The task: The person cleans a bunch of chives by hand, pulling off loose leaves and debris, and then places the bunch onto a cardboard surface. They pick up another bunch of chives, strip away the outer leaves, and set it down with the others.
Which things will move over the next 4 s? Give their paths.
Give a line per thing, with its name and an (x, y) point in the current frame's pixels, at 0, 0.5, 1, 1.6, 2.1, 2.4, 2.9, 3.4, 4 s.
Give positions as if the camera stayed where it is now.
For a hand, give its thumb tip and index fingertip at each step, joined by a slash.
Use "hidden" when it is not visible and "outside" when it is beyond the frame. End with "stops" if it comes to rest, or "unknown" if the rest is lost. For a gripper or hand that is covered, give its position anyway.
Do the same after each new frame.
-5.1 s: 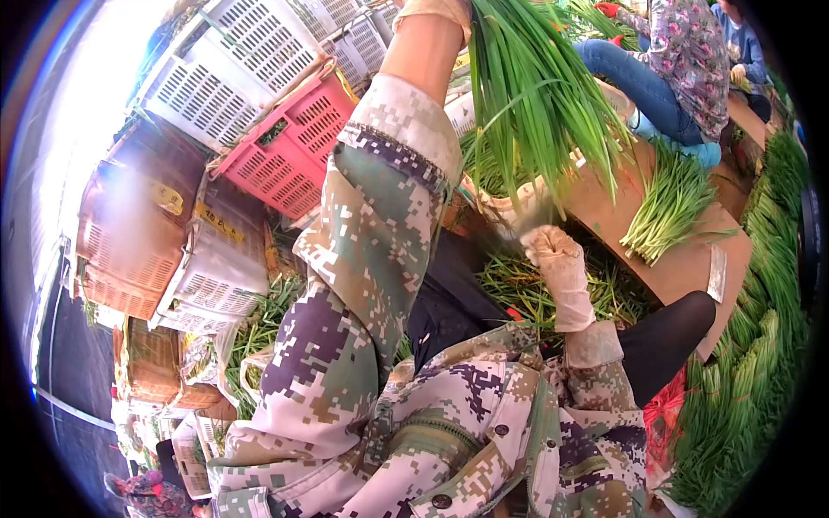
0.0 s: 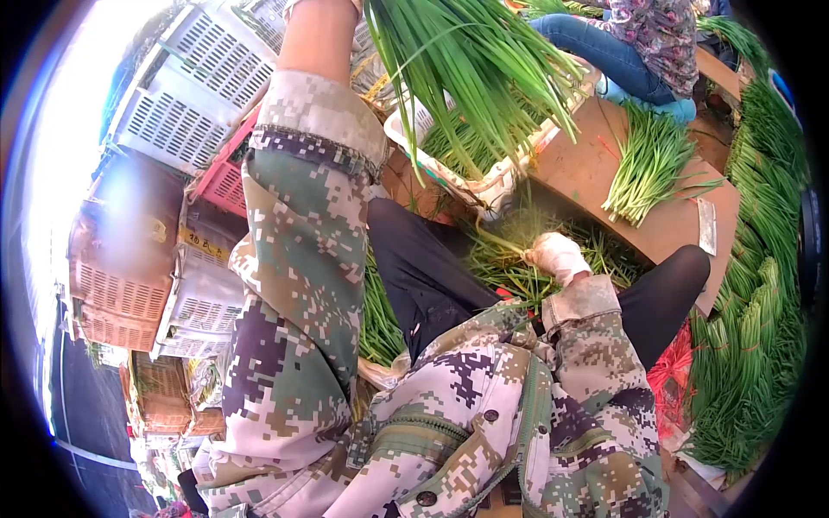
bunch of long green chives: hidden hidden hidden (480, 65) (493, 109) (511, 108) (455, 163) (452, 168) (459, 176)

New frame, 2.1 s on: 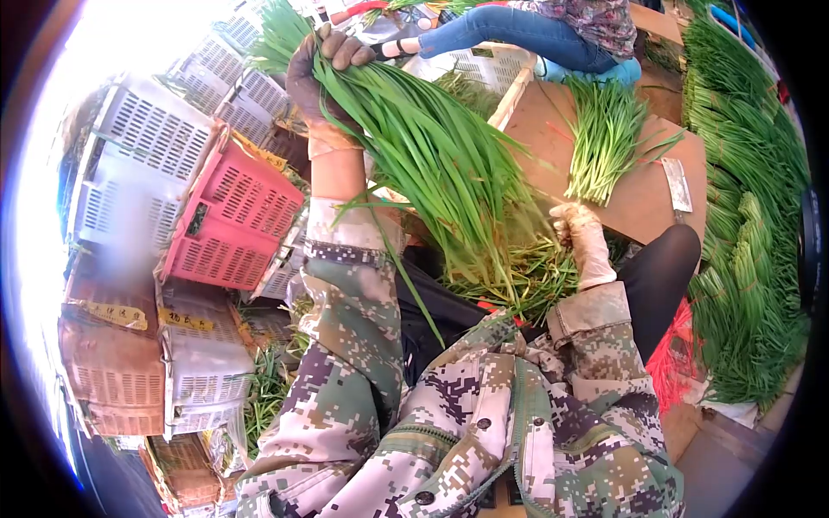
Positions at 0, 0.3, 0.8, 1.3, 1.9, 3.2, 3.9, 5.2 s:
bunch of long green chives: (421, 136) (442, 129) (403, 189) (402, 194) (412, 199) (416, 202) (425, 206) (384, 181)
single chive stalk: hidden hidden hidden hidden hidden hidden (526, 240) (488, 88)
left hand: (306, 32)/(319, 33) (331, 42)/(347, 41) (327, 143)/(335, 139) (333, 150)/(339, 151) (337, 156)/(344, 154) (340, 160)/(347, 157) (341, 163)/(349, 159) (341, 124)/(350, 119)
right hand: (564, 206)/(555, 212) (581, 213)/(571, 217) (558, 226)/(549, 232) (507, 199)/(500, 189) (494, 216)/(504, 207) (540, 178)/(533, 184) (597, 193)/(591, 200) outside

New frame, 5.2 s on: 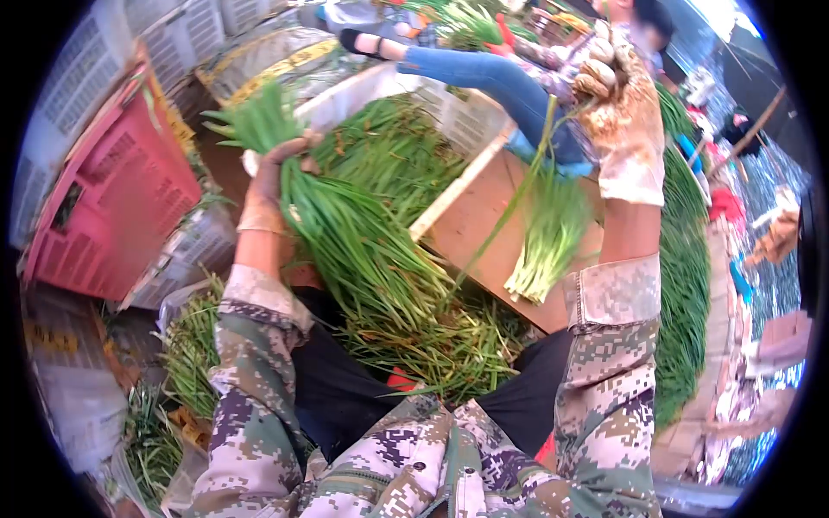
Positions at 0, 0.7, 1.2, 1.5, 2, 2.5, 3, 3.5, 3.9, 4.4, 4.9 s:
single chive stalk: (516, 201) (349, 152) (358, 144) (361, 151) (365, 152) (377, 167) (379, 166) (384, 144) (384, 135) (395, 130) (398, 142)
thin outer chive leaf: hidden hidden hidden hidden hidden hidden hidden (448, 173) (497, 195) (478, 214) (481, 189)
left hand: (307, 140)/(318, 135) (337, 159)/(368, 147) (346, 160)/(369, 158) (345, 163)/(366, 161) (348, 167)/(368, 162) (355, 151)/(369, 146) (368, 175)/(368, 161) (367, 178)/(370, 166) (362, 175)/(369, 165) (365, 175)/(371, 170) (362, 181)/(367, 176)
right hand: (598, 22)/(584, 16) outside/(363, 3) outside outside (380, 129)/(375, 105) (390, 126)/(391, 127) (395, 116)/(398, 126) (434, 94)/(429, 101) (504, 75)/(496, 84) (447, 90)/(440, 95) (482, 75)/(476, 80)

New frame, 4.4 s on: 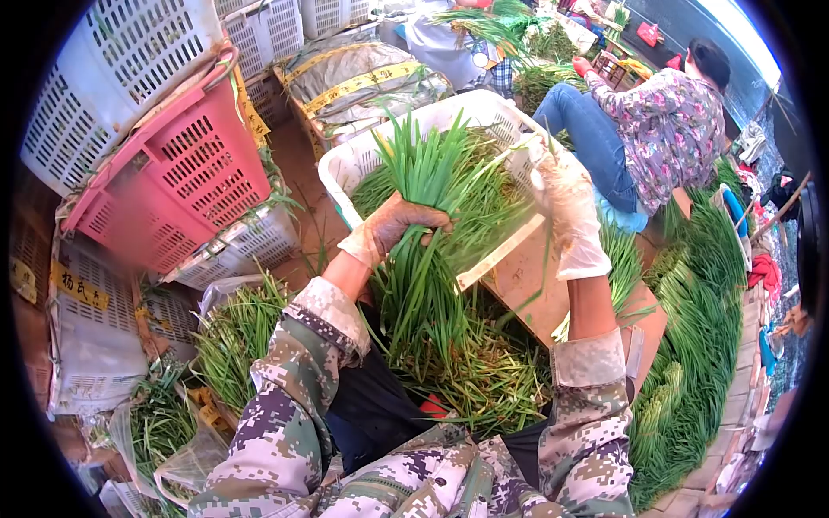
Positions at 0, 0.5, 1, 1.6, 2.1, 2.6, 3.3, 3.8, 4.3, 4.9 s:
single chive stalk: (482, 172) (482, 184) (468, 174) (471, 176) (477, 196) (463, 200) (473, 195) (476, 202) (491, 218) (587, 212)
thin outer chive leaf: (545, 265) (550, 242) (524, 301) (531, 293) (560, 261) (542, 394) hidden hidden hidden hidden
right hand: (535, 142)/(527, 144) (567, 131)/(560, 135) (507, 185)/(498, 176) (523, 168)/(512, 166) (581, 168)/(575, 160) (520, 336)/(513, 327) (473, 203)/(476, 210) (560, 177)/(560, 168) (534, 223)/(533, 214) (670, 243)/(663, 240)

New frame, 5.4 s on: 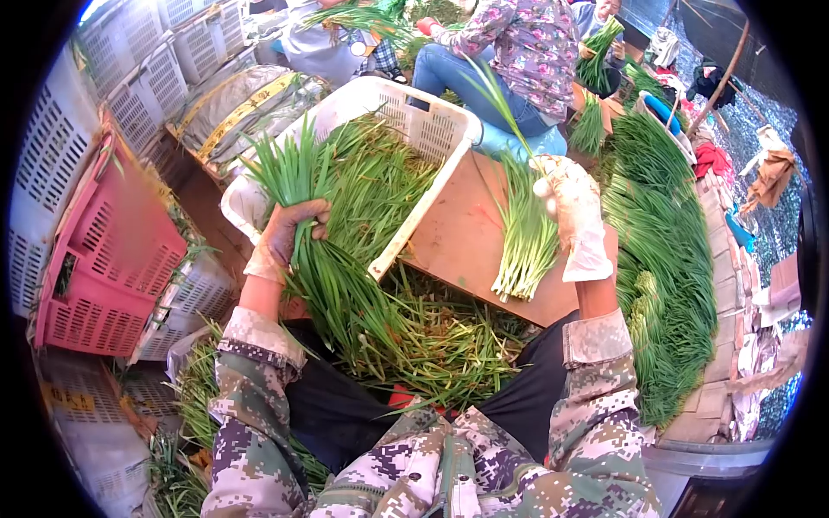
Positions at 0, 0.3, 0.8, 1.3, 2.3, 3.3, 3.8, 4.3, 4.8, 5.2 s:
bunch of long green chives: (324, 265) (323, 267) (333, 276) (310, 274) (300, 284) (299, 281) (311, 277) (312, 279) (306, 288) (310, 277)
single chive stalk: (508, 114) (524, 114) (540, 217) hidden hidden hidden hidden hidden hidden hidden
left hand: (320, 201)/(327, 203) (318, 200)/(325, 205) (321, 200)/(327, 205) (268, 181)/(282, 185) (239, 197)/(240, 202) (233, 197)/(238, 201) (231, 194)/(239, 198) (230, 196)/(238, 200) (230, 205)/(237, 209) (230, 206)/(232, 213)
right hand: (552, 164)/(540, 161) (564, 166)/(556, 160) (552, 241)/(549, 243) (468, 266)/(459, 265) (406, 313)/(403, 303) (383, 327)/(380, 301) (380, 295)/(381, 298) (438, 320)/(445, 320) (404, 348)/(399, 343) (349, 334)/(372, 309)

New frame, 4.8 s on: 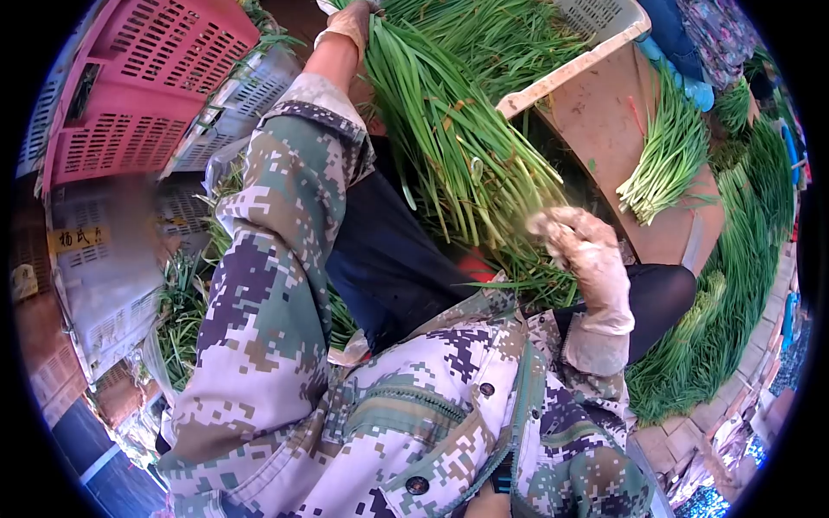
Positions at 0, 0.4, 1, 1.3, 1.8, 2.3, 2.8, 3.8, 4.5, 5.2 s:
right hand: (546, 223)/(540, 215) (474, 182)/(508, 167) (505, 160)/(510, 152) (530, 213)/(530, 211) (583, 211)/(582, 202) (538, 201)/(544, 185) (523, 167)/(520, 158) (533, 176)/(531, 167) (571, 232)/(578, 217) (512, 164)/(520, 157)

